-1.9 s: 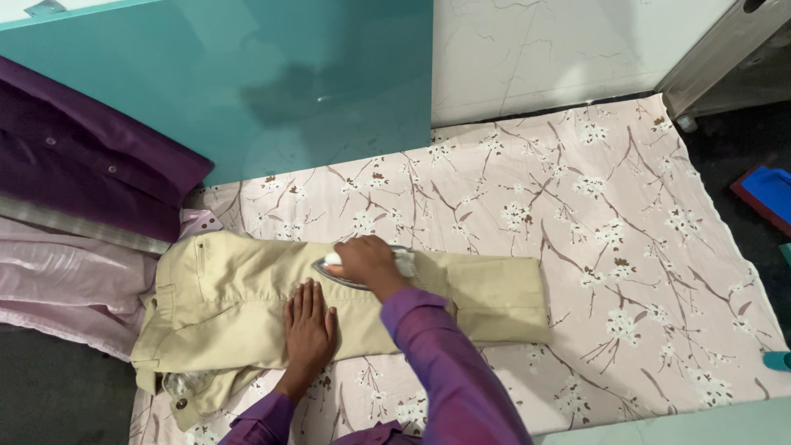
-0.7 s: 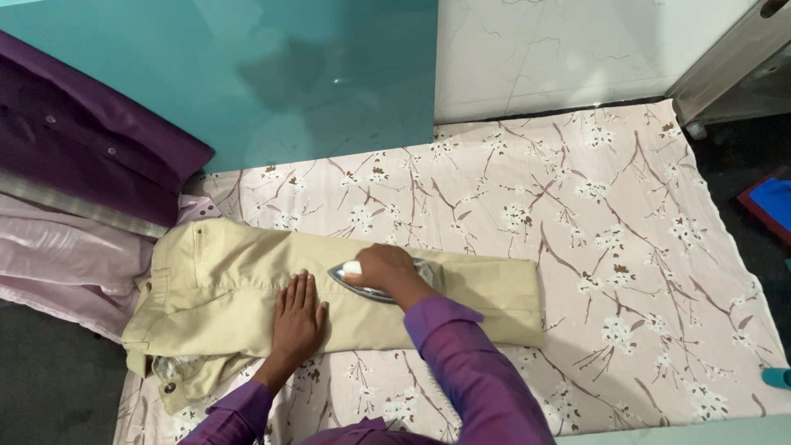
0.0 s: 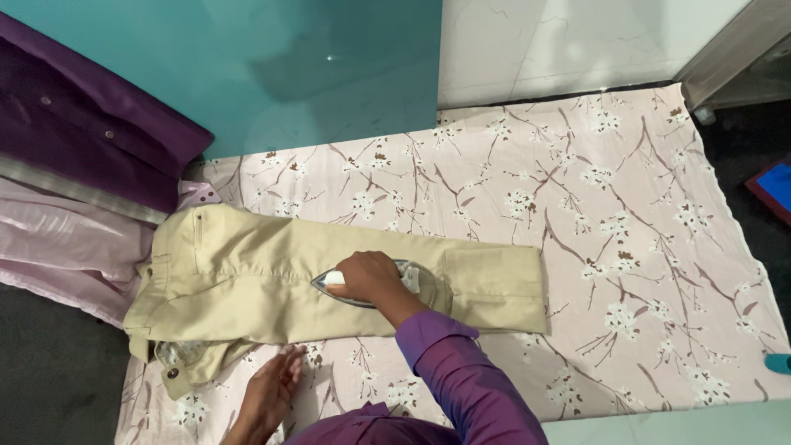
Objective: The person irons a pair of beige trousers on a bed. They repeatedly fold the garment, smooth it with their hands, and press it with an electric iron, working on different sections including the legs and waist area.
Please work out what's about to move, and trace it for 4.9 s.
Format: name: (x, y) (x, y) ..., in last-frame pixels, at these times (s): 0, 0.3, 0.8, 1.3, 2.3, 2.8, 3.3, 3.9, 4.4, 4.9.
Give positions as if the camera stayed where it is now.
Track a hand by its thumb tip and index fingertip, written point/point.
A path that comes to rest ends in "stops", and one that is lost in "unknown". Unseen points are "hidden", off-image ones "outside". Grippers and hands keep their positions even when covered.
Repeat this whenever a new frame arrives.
beige trousers: (307, 282) (304, 283) (310, 277) (315, 278) (337, 282) (336, 282) (323, 290) (327, 282) (309, 287) (321, 283)
white and chrome electric iron: (366, 286) (368, 296) (361, 310) (349, 327) (398, 296) (393, 297) (352, 286) (326, 269) (330, 263) (379, 266)
left hand: (279, 353)/(295, 348) (287, 340)/(293, 344) (268, 346)/(276, 347) (287, 291)/(291, 286) (336, 300)/(329, 269) (335, 300)/(327, 269) (321, 296)/(306, 266) (297, 292)/(287, 263) stops
right hand: (329, 293)/(342, 280) (328, 307)/(342, 293) (320, 328)/(336, 312) (310, 342)/(331, 332) (373, 274)/(394, 273) (364, 287)/(378, 278) (320, 266)/(335, 281) (292, 244)/(308, 257) (298, 239)/(312, 243) (355, 237)/(369, 240)

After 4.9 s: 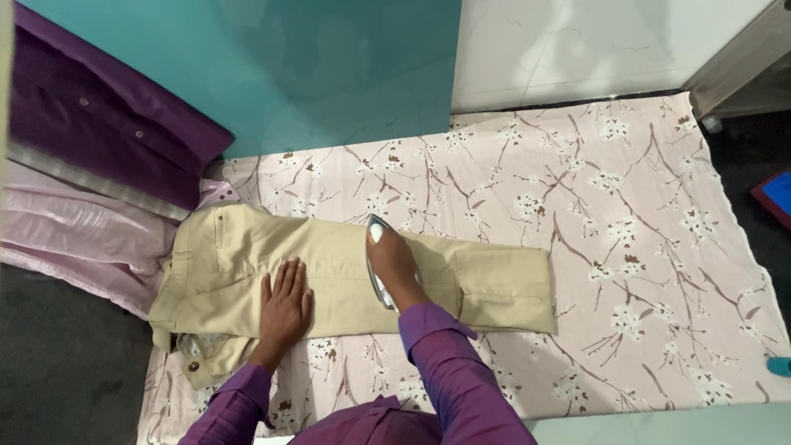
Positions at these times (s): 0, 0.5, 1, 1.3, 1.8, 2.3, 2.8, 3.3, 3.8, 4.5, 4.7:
beige trousers: (334, 279) (336, 277) (335, 278) (334, 280) (336, 282) (333, 282) (334, 283) (333, 279) (331, 278) (307, 283) (304, 280)
white and chrome electric iron: (391, 263) (432, 277) (452, 287) (446, 297) (410, 275) (392, 268) (390, 341) (404, 364) (395, 357) stops
left hand: (308, 291)/(300, 262) (308, 292)/(300, 263) (309, 291)/(301, 263) (309, 291)/(301, 263) (310, 293)/(302, 264) (310, 292)/(302, 264) (310, 291)/(302, 263) (310, 291)/(302, 263) (313, 297)/(309, 264) (351, 278)/(354, 274) (348, 273)/(343, 262)
right hand: (367, 235)/(381, 238) (408, 237)/(422, 242) (423, 237)/(437, 243) (412, 248)/(423, 255) (372, 257)/(382, 253) (362, 262)/(371, 256) (359, 362)/(370, 347) (367, 360)/(388, 360) (463, 303)/(478, 285) (431, 277)/(445, 255) (463, 285)/(492, 269)

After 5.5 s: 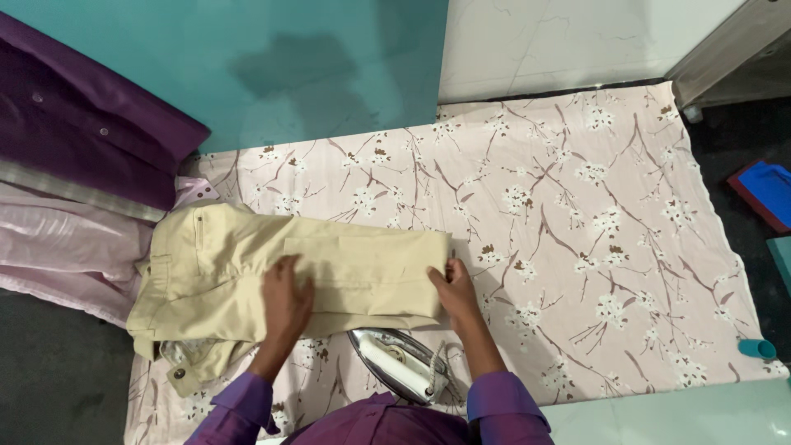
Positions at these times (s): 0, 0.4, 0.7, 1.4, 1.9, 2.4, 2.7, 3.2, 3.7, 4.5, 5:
beige trousers: (272, 277) (250, 279) (246, 275) (240, 280) (221, 282) (207, 286) (202, 286) (123, 264) (106, 247) (226, 252) (277, 246)
left hand: (310, 277)/(299, 254) (349, 268)/(353, 261) (289, 267)/(286, 261) (315, 283)/(306, 263) (198, 266)/(198, 273) (145, 287)/(139, 286) (147, 292)/(132, 281) (158, 299)/(162, 285) (111, 273)/(133, 240) (158, 211)/(165, 212) (323, 281)/(329, 260)
right hand: (428, 268)/(436, 260) (354, 289)/(359, 262) (363, 284)/(373, 269) (330, 306)/(352, 252) (289, 305)/(298, 268) (253, 280)/(275, 248) (226, 277)/(260, 257) (150, 290)/(116, 270) (177, 273)/(166, 281) (277, 295)/(265, 277) (474, 239)/(454, 237)

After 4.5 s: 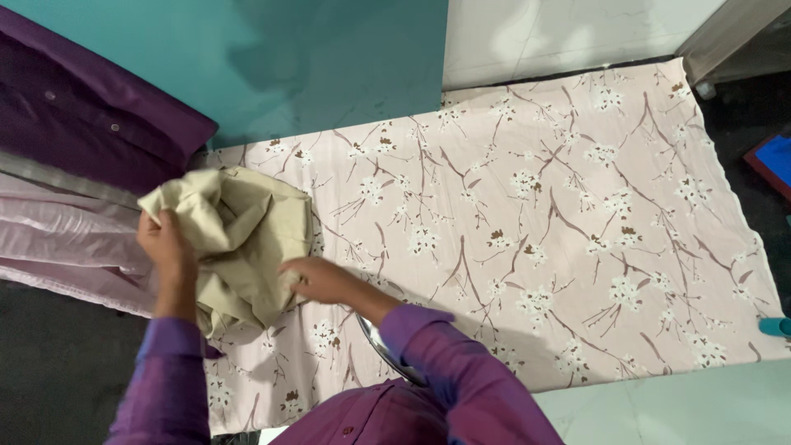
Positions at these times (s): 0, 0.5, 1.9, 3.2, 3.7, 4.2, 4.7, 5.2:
beige trousers: (237, 247) (287, 240) (312, 241) (311, 262) (302, 247) (300, 247) (308, 257) (304, 256)
left hand: (170, 208)/(178, 210) (333, 273)/(338, 252) (254, 284)/(256, 271) (296, 305)/(299, 278) (232, 253)/(231, 250) (218, 277)/(227, 274) (302, 244)/(308, 224) (301, 235)/(302, 220)
right hand: (288, 288)/(276, 271) (483, 228)/(463, 227) (501, 247)/(500, 231) (505, 319)/(501, 293) (512, 234)/(514, 230) (463, 266)/(457, 254) (457, 241)/(462, 224) (448, 241)/(455, 233)

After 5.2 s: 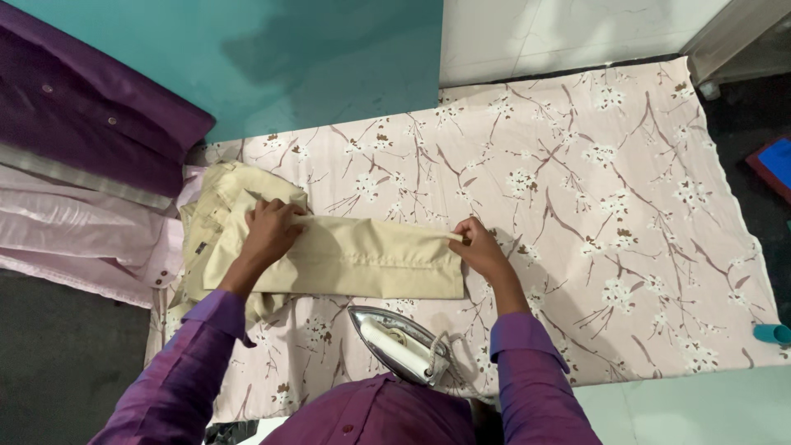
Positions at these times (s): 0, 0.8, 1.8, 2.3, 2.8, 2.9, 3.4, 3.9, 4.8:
beige trousers: (302, 252) (300, 258) (289, 255) (284, 254) (286, 252) (287, 252) (287, 255) (285, 256) (280, 254)
white and chrome electric iron: (400, 344) (400, 344) (400, 344) (400, 344) (392, 349) (392, 346) (397, 268) (420, 256) (416, 248)
left hand: (300, 231)/(301, 216) (262, 233)/(261, 234) (367, 265)/(366, 237) (345, 260)/(340, 233) stops
right hand: (448, 242)/(456, 234) (450, 228)/(458, 218) (398, 244)/(402, 228) (403, 252)/(412, 223) (356, 349)/(375, 334) (361, 337)/(374, 326) (378, 241)/(395, 251) (406, 229)/(419, 239) (400, 218)/(415, 227)

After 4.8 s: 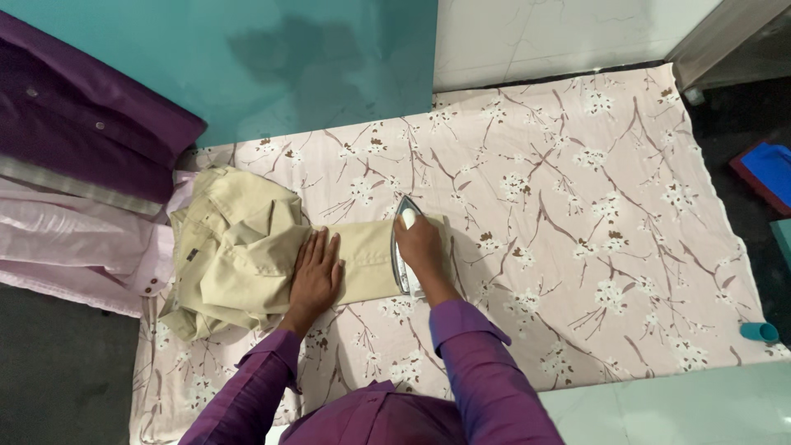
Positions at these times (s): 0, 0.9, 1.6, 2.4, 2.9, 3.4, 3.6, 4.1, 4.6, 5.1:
white and chrome electric iron: (413, 247) (365, 260) (369, 259) (385, 259) (403, 256) (415, 256) stops
left hand: (341, 261)/(335, 233) (337, 260)/(331, 233) (340, 260)/(332, 233) (350, 260)/(347, 231) (360, 261)/(354, 233) stops
right hand: (395, 217)/(410, 226) (335, 233)/(347, 244) (345, 231)/(357, 242) (361, 231)/(374, 238) (385, 227)/(398, 235) (397, 229)/(410, 239) stops

